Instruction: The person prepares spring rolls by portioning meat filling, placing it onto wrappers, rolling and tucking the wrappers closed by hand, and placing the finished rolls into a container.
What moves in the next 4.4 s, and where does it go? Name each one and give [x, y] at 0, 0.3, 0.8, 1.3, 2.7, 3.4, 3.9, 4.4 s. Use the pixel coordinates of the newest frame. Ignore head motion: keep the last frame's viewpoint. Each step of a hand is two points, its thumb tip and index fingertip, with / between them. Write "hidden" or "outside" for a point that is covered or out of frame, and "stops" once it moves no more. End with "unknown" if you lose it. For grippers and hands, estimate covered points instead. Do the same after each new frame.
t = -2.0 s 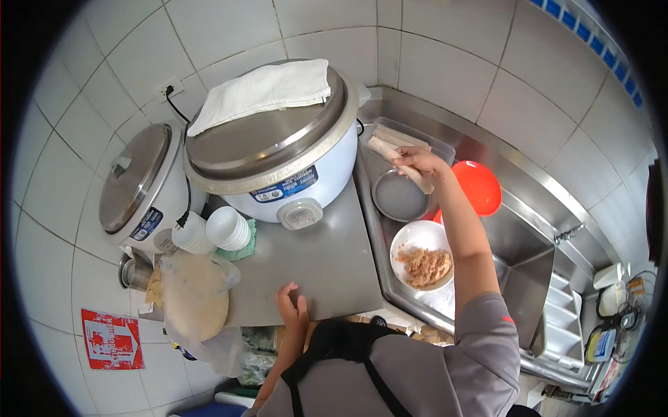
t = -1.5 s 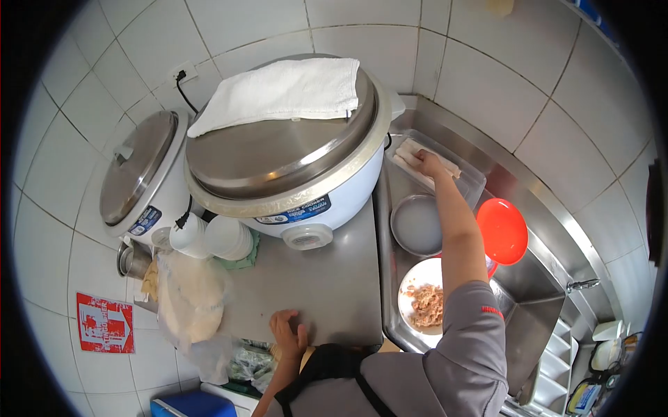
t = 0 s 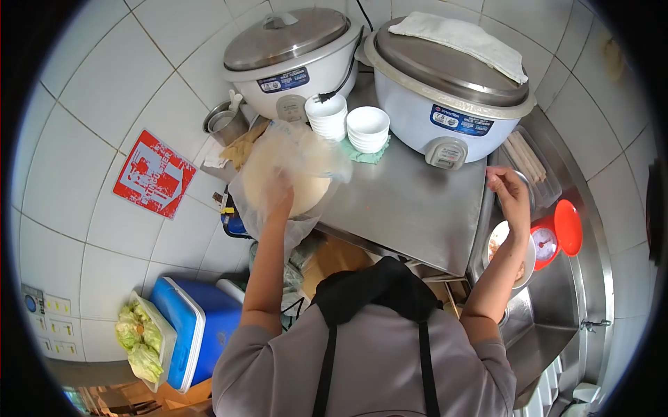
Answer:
spring roll wrapper: [286, 179] [328, 201] [409, 191] [434, 220] [428, 211] stops
left hand: [293, 178]/[290, 176] [324, 184]/[322, 185] [395, 141]/[394, 144] [412, 213]/[408, 204] [386, 217]/[386, 202] stops
right hand: [491, 177]/[488, 172] [412, 212]/[410, 187] [457, 209]/[455, 197] [483, 244]/[504, 236] [495, 257]/[500, 253] [494, 245]/[493, 246] [502, 241]/[499, 241] [507, 238]/[505, 243]

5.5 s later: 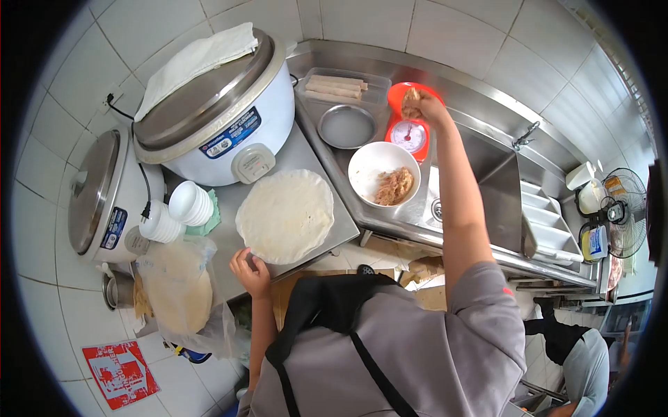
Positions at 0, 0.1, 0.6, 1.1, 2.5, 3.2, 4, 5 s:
right hand: [402, 102]/[404, 99] [410, 96]/[413, 91] [421, 91]/[415, 86] [399, 180]/[387, 171] [432, 87]/[428, 84] [407, 188]/[399, 185] [412, 144]/[408, 141] [406, 106]/[412, 107]

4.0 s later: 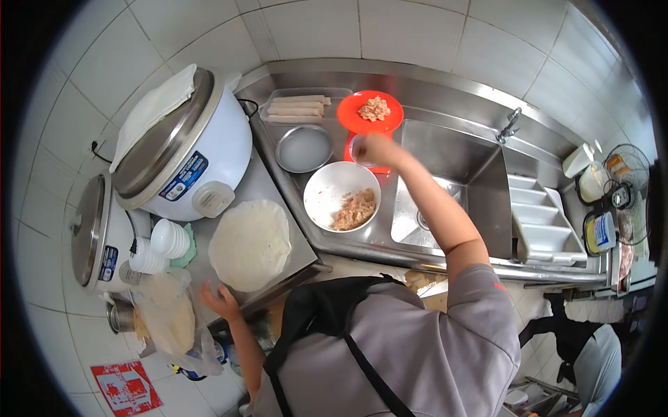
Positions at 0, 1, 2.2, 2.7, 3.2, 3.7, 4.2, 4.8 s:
portion of meat filling: [374, 109] [373, 113] [246, 239] [249, 239] [247, 242] [233, 255] [237, 251] [244, 247]
left hand: [219, 287]/[209, 281] [218, 288]/[208, 283] [241, 242]/[239, 236] [242, 244]/[242, 235] [247, 256]/[241, 241] [232, 265]/[227, 253] [230, 269]/[225, 259] [245, 253]/[239, 245]
right hand: [362, 160]/[359, 157] [358, 118]/[367, 118] [246, 245]/[243, 236] [256, 248]/[249, 232] [252, 250]/[247, 238] [238, 260]/[238, 250] [235, 263]/[234, 255] [249, 250]/[250, 243]

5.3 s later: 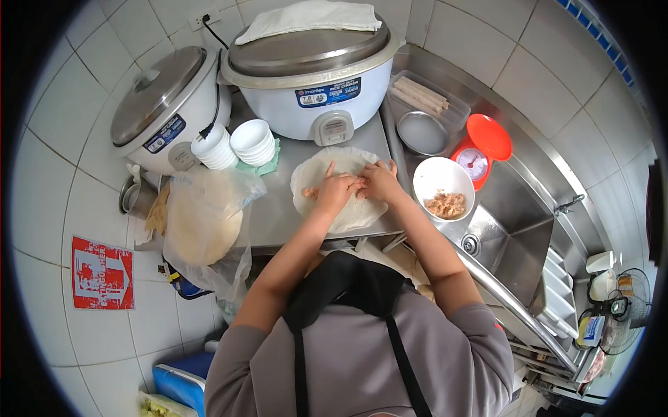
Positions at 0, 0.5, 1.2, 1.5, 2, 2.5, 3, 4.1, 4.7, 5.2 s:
spring roll wrapper: [341, 189] [341, 189] [341, 189] [341, 189] [341, 189] [340, 188] [341, 178] stops
left hand: [361, 187]/[359, 181] [371, 188]/[372, 177] [343, 195]/[338, 182] [332, 198]/[328, 182] [312, 203]/[309, 189] [343, 235]/[339, 224] [330, 205]/[321, 200] [317, 152]/[313, 160] [316, 151]/[318, 161] [327, 157]/[322, 153]
right hand: [360, 195]/[362, 181] [372, 192]/[371, 177] [356, 190]/[352, 182] [340, 192]/[338, 183] [360, 195]/[357, 178] [374, 187]/[374, 171] [376, 181]/[377, 177] [312, 196]/[312, 190] [333, 188]/[335, 178] [351, 189]/[350, 179]

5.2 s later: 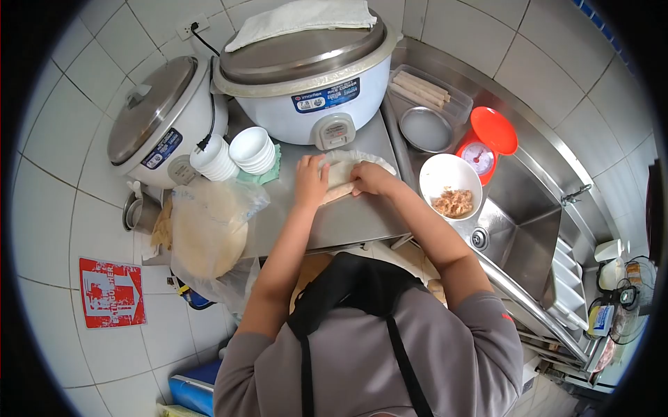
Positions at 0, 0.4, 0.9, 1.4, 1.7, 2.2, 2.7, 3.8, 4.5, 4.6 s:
left hand: [329, 163]/[324, 158] [333, 207]/[327, 194] [326, 214]/[321, 201] [330, 202]/[330, 193] [326, 198]/[326, 190] [348, 198]/[347, 188] [345, 184]/[343, 174] [316, 200]/[307, 189] [314, 200]/[296, 182] [315, 201]/[298, 182]
right hand: [357, 192]/[355, 182] [372, 195]/[369, 182] [374, 200]/[370, 184] [377, 171]/[376, 168] [370, 184]/[373, 178] [357, 186]/[355, 182] [350, 176]/[347, 171] [405, 141]/[408, 145] [314, 192]/[321, 181] [343, 176]/[357, 173]

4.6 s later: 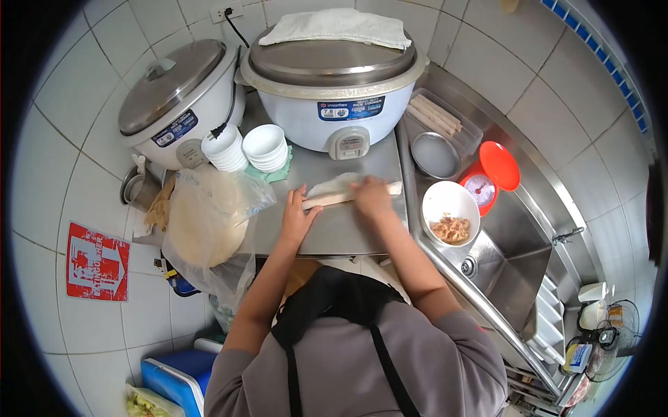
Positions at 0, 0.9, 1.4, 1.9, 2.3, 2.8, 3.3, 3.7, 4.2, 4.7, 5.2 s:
spring roll wrapper: [351, 193] [353, 195] [352, 184] [353, 181] [371, 158] [364, 185] [362, 211] [355, 208] [355, 206] [345, 192] [348, 196]
left hand: [320, 208]/[307, 187] [345, 208]/[346, 197] [347, 193]/[349, 181] [356, 188]/[356, 171] [386, 157]/[375, 145] [380, 161]/[377, 159] [399, 202]/[391, 197] [391, 197]/[380, 195] [382, 182]/[377, 175] [366, 156]/[350, 138] [353, 146]/[345, 127]
right hand: [351, 188]/[364, 187] [369, 192]/[369, 187] [359, 182]/[357, 180] [375, 187]/[370, 167] [391, 173]/[390, 158] [374, 182]/[377, 164] [389, 189]/[379, 178] [386, 186]/[371, 184] [361, 174]/[359, 168] [363, 183]/[349, 170] [346, 182]/[342, 154]

